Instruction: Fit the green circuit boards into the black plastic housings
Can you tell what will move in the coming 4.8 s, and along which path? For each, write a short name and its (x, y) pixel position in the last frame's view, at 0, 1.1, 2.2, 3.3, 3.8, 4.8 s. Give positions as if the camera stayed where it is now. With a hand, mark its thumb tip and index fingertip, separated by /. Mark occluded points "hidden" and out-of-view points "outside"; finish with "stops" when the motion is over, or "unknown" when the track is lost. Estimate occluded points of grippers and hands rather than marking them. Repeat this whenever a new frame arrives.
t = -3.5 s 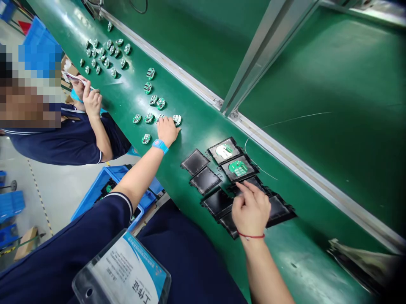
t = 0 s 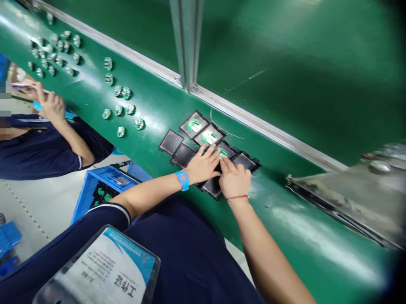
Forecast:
round green circuit board: (140, 123) (151, 129) (241, 165) (244, 166) (237, 168) (237, 168)
left hand: (222, 175)/(223, 157) (147, 132)/(150, 135) (235, 186)/(240, 167) (240, 189)/(243, 169) (149, 245)/(152, 236) outside
right hand: (225, 170)/(222, 160) (208, 173)/(203, 165) (246, 166)/(247, 164) (249, 189)/(242, 178) (194, 207)/(192, 197) (171, 272)/(171, 255)

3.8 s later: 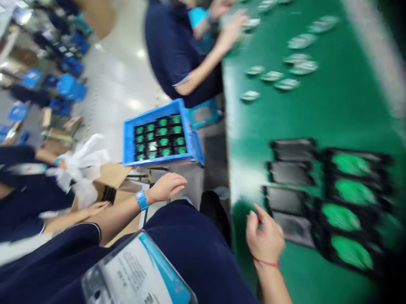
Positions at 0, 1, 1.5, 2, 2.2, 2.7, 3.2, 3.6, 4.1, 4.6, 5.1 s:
pair of black plastic housings: hidden hidden hidden (113, 208) (108, 224) (128, 225) (248, 264) (290, 267) (285, 265) stops
left hand: (182, 187)/(186, 185) (111, 201)/(110, 197) unknown
right hand: (250, 212)/(251, 203) (168, 218)/(174, 210) unknown

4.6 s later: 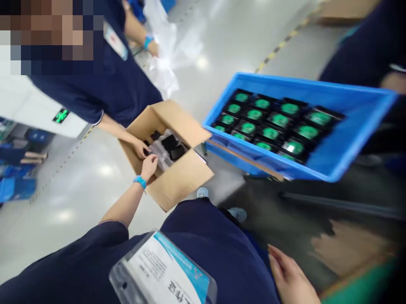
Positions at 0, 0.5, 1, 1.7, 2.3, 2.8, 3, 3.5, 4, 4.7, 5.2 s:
pair of black plastic housings: (174, 148) (171, 147) (167, 152) outside outside outside outside outside outside outside outside
left hand: (157, 159)/(159, 159) (172, 150)/(171, 147) (168, 150)/(167, 151) outside outside outside outside outside outside outside outside

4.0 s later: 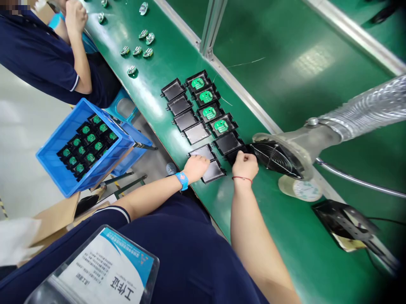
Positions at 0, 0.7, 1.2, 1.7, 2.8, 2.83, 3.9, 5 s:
round green circuit board: (131, 70) (131, 70) (131, 70) (131, 70) (139, 74) (142, 76) (178, 90) (180, 94)
pair of black plastic housings: (207, 164) (212, 163) (215, 161) (219, 156) stops
left hand: (205, 165)/(205, 165) (209, 164)/(209, 164) (213, 162)/(213, 162) (198, 151)/(195, 147) (135, 75)/(138, 80) (137, 77)/(140, 82) (173, 100)/(176, 93) (175, 101)/(177, 93)
right hand: (242, 152)/(241, 155) (260, 148)/(256, 151) (243, 149)/(241, 151) (228, 150)/(227, 148) (162, 95)/(165, 100) (160, 93)/(163, 97) (177, 89)/(180, 93) (178, 100)/(178, 99)

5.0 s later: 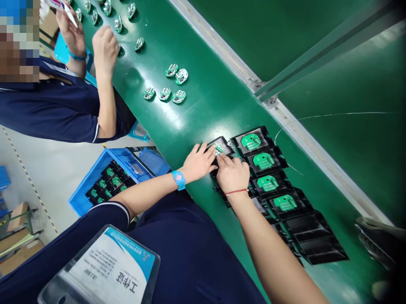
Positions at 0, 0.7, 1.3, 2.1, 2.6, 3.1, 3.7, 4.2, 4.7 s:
round green circuit board: (165, 94) (165, 94) (164, 93) (224, 171) (225, 167) (227, 169) stops
left hand: (216, 167)/(216, 152) (194, 133)/(194, 125) (160, 100)/(163, 99) (212, 173)/(212, 169) (220, 190)/(225, 172) (220, 190)/(225, 172) (220, 189)/(224, 172) (219, 188)/(223, 173) (218, 178)/(222, 168)
right hand: (219, 164)/(217, 156) (223, 168)/(219, 161) (225, 175)/(219, 169) (231, 175)/(231, 172) (229, 171)/(229, 168) (230, 184)/(226, 173) (225, 185)/(224, 173) (224, 184)/(223, 172) (231, 187)/(229, 173)

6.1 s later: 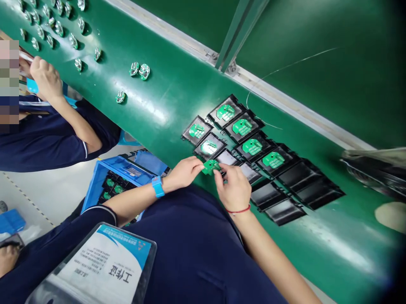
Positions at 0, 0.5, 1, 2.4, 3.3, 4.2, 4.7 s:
round green circuit board: (210, 166) (222, 164) (226, 159) (224, 161) stops
round green circuit board: (121, 97) (121, 97) (121, 97) (121, 97) (180, 130) (241, 176) (245, 176)
left hand: (204, 166)/(203, 172) (207, 170)/(206, 166) (219, 181)/(226, 166) (139, 114)/(130, 106) (172, 133)/(172, 136) (229, 190)/(235, 181) (231, 193)/(240, 178)
right hand: (216, 171)/(217, 165) (230, 165)/(232, 163) (229, 162)/(231, 160) (229, 182)/(226, 172) (219, 177)/(216, 166) (248, 179)/(248, 174) (248, 177)/(247, 173)

